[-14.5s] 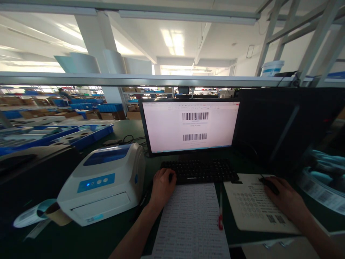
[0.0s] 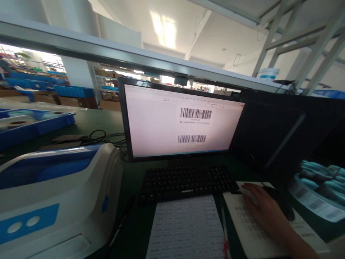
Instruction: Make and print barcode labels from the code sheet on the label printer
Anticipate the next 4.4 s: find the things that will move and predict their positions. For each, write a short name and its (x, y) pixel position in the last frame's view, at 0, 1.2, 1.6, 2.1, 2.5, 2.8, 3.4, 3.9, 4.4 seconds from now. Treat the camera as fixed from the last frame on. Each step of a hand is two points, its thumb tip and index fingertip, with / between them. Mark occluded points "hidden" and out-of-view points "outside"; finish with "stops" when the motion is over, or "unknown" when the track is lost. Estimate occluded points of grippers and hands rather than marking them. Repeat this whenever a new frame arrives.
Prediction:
right hand: (247, 197)/(244, 187) (234, 193)/(233, 181) (195, 188)/(190, 182) (193, 193)/(191, 186) (195, 191)/(193, 184) (196, 190)/(194, 184) (192, 189)/(189, 179) (188, 195)/(186, 186) (193, 191)/(191, 183)

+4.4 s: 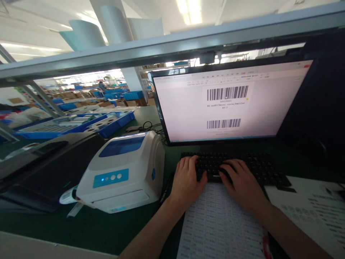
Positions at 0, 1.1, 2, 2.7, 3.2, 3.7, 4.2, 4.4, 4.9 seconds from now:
left hand: (202, 172)/(200, 159) (190, 169)/(194, 158) (193, 169)/(197, 162) (192, 169)/(197, 163) (189, 168)/(194, 159) (207, 178)/(211, 174) (206, 176)/(210, 174) stops
right hand: (223, 175)/(221, 167) (217, 177)/(215, 166) (225, 172)/(224, 166) (217, 180)/(215, 172) (220, 179)/(218, 169) (276, 175)/(279, 170) outside outside outside

